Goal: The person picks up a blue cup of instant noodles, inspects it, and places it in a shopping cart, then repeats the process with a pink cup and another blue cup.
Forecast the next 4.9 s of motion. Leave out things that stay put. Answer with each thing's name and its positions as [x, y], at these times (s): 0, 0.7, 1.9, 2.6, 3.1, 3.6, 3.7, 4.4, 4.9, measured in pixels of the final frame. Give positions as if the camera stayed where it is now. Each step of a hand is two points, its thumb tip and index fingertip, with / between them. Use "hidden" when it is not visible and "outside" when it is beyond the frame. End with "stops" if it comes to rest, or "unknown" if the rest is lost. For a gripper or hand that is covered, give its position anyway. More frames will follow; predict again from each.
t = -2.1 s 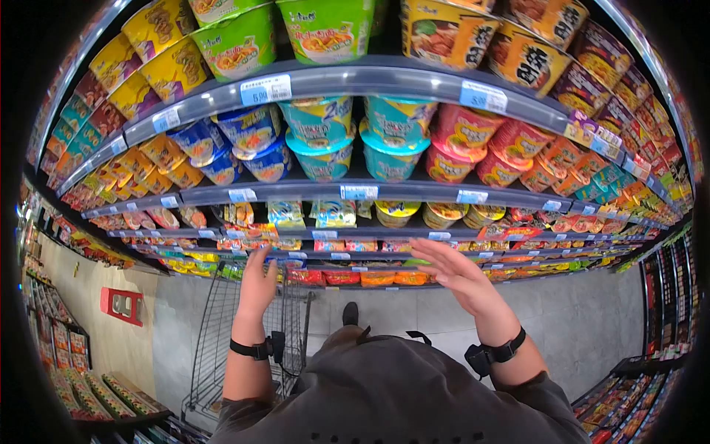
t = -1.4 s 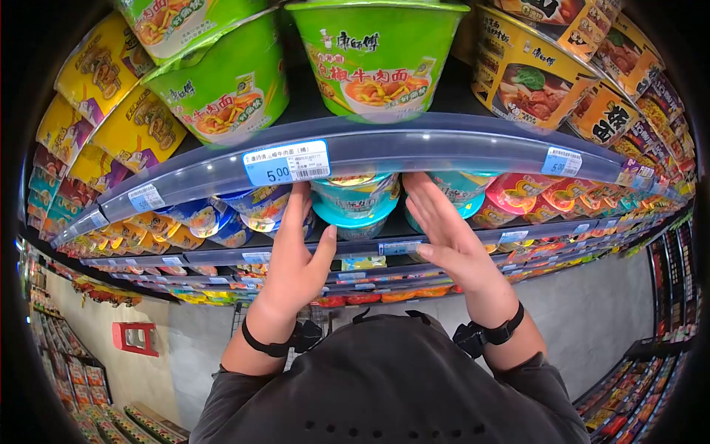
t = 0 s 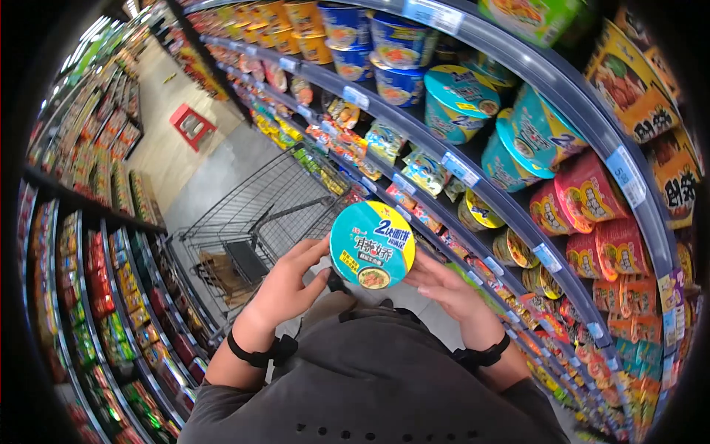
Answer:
blue instant noodle cup: [372, 249] [222, 289] [260, 265] [290, 270] [278, 262] stops
left hand: [323, 272]/[332, 234] [203, 322]/[198, 300] [242, 267]/[246, 265] [280, 278]/[283, 281] [264, 269]/[269, 270] [214, 276]/[217, 269] [207, 277]/[209, 270] [225, 260]/[230, 253] [295, 248]/[306, 236]
right hand: [419, 291]/[407, 249] [260, 301]/[241, 270] [258, 256]/[261, 255] [280, 253]/[284, 255] [277, 247]/[283, 250] [291, 224]/[290, 226] [302, 226]/[299, 228] [366, 288]/[361, 282] [457, 346]/[453, 335]

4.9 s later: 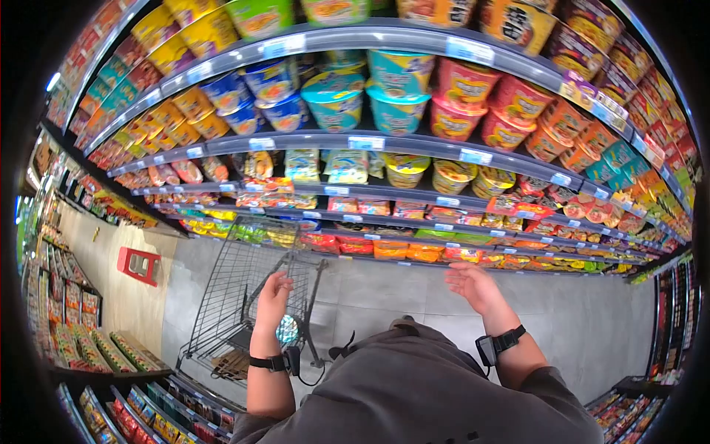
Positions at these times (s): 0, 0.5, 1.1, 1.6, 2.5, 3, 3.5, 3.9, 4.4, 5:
blue instant noodle cup: [399, 73] [399, 73] [399, 73] [401, 82] [417, 111] [401, 242] [275, 336] [216, 380] [220, 360] [269, 333]
left hand: [284, 287]/[286, 273] [355, 238]/[353, 224] [357, 137]/[357, 113] [364, 88]/[361, 65] [385, 164]/[372, 122] [376, 299]/[362, 256] [275, 376]/[245, 347] [224, 413]/[201, 393] [221, 385]/[207, 370] [263, 341]/[260, 340]
right hand: [462, 270]/[453, 266] [518, 250]/[505, 241] [484, 171]/[469, 136] [439, 113]/[439, 76] [485, 173]/[463, 122] [474, 266]/[444, 226] [332, 344]/[303, 314] [253, 380]/[226, 363] [231, 359]/[225, 346] [266, 324]/[269, 321]

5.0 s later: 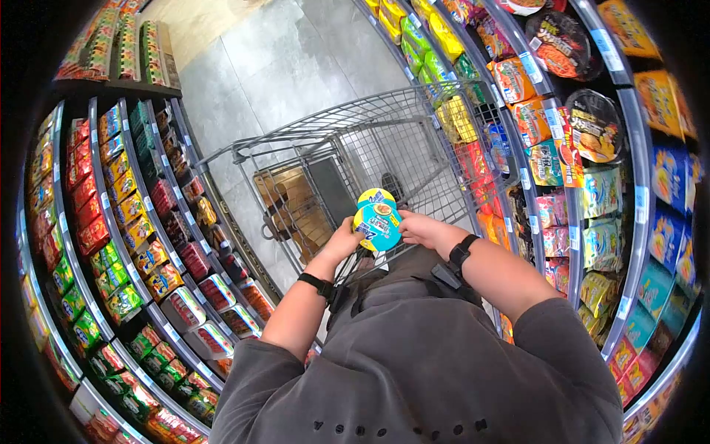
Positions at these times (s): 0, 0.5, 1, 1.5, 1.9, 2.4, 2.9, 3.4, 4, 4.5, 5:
blue instant noodle cup: [377, 226] [374, 216] [370, 214] stops
left hand: [366, 234]/[356, 217] [365, 222]/[354, 212] [356, 223]/[345, 209] [298, 269]/[297, 250] [329, 288]/[335, 270] [425, 323]/[439, 309] [509, 373]/[521, 363] [536, 383]/[549, 376] [626, 382]/[639, 376] [636, 372]/[647, 366] [631, 386]/[646, 380]
right hand: [395, 230]/[390, 213] [388, 217]/[383, 201] [394, 211]/[395, 198] [447, 239]/[438, 228] [490, 326]/[486, 311] [505, 382]/[507, 371] [503, 419]/[507, 410] [525, 426]/[530, 415] [590, 419]/[608, 401] [615, 399]/[632, 385] [605, 412]/[626, 394]

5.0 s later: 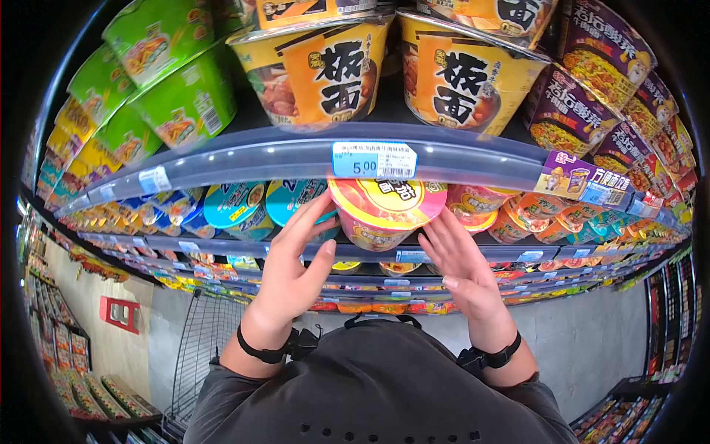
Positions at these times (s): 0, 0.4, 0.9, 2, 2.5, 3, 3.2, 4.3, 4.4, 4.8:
pink instant noodle cup: [386, 208] [411, 292] [411, 402] outside outside [208, 429] [210, 420] [229, 403] stops
left hand: [331, 247]/[328, 191] [355, 348]/[350, 304] [378, 442]/[375, 418] outside outside [205, 442]/[206, 435] [207, 433]/[208, 427] [229, 416]/[234, 415] [224, 418]/[227, 417] [215, 442]/[213, 435]
right hand: [445, 283]/[442, 206] [482, 362]/[471, 293] [467, 420]/[449, 382] outside outside [208, 427]/[208, 418] [206, 418]/[210, 410] [220, 398]/[226, 392] [222, 393]/[226, 387] [207, 382]/[208, 380]

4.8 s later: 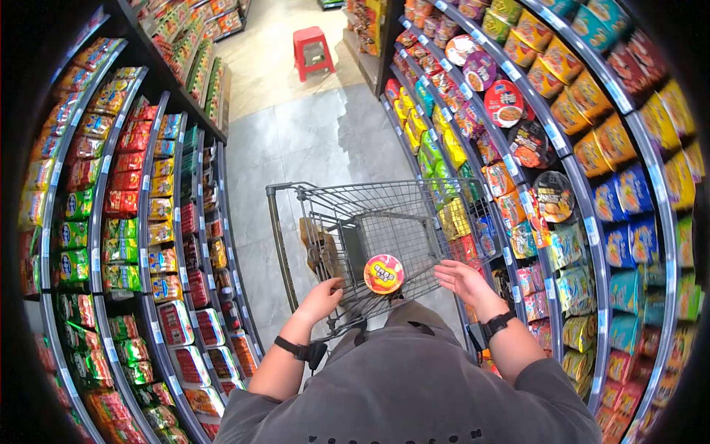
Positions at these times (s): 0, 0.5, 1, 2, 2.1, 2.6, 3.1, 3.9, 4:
pink instant noodle cup: [621, 359] [621, 359] [621, 359] [621, 359] [621, 359] [619, 362] [620, 367] [568, 403] [560, 403]
left hand: [339, 291]/[340, 279] [356, 311]/[361, 299] [428, 323]/[434, 312] [591, 383]/[604, 373] [599, 381]/[612, 370] [613, 371]/[628, 351] [612, 375]/[630, 356] [557, 411]/[575, 396] [552, 416]/[566, 399]
right hand: [451, 269]/[441, 262] [477, 345]/[470, 336] [511, 394]/[509, 383] [570, 430]/[576, 416] [583, 425]/[591, 410] [606, 397]/[619, 382] [607, 402]/[621, 385] [559, 436]/[572, 411] [551, 435]/[563, 410]

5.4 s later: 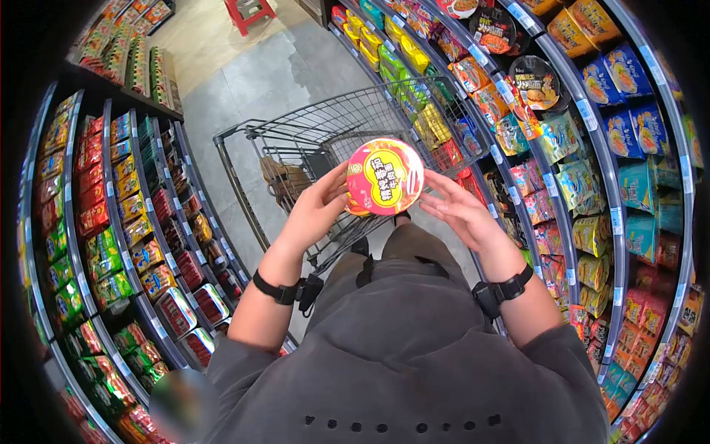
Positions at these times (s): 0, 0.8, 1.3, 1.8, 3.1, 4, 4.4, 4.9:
pink instant noodle cup: [384, 178] [401, 165] [397, 174] [400, 161] [418, 184] hidden hidden hidden
left hand: [346, 197]/[347, 162] [391, 163]/[385, 166] [390, 176]/[383, 182] [393, 154]/[385, 155] [351, 205]/[353, 189] [561, 256]/[566, 242] [609, 255]/[620, 242] [637, 236]/[647, 218]
right hand: [440, 203]/[424, 173] [413, 163]/[409, 166] [403, 174]/[401, 179] [406, 160]/[402, 162] [502, 245]/[494, 239] [567, 343]/[566, 332] [602, 330]/[604, 314] [642, 294]/[651, 273]

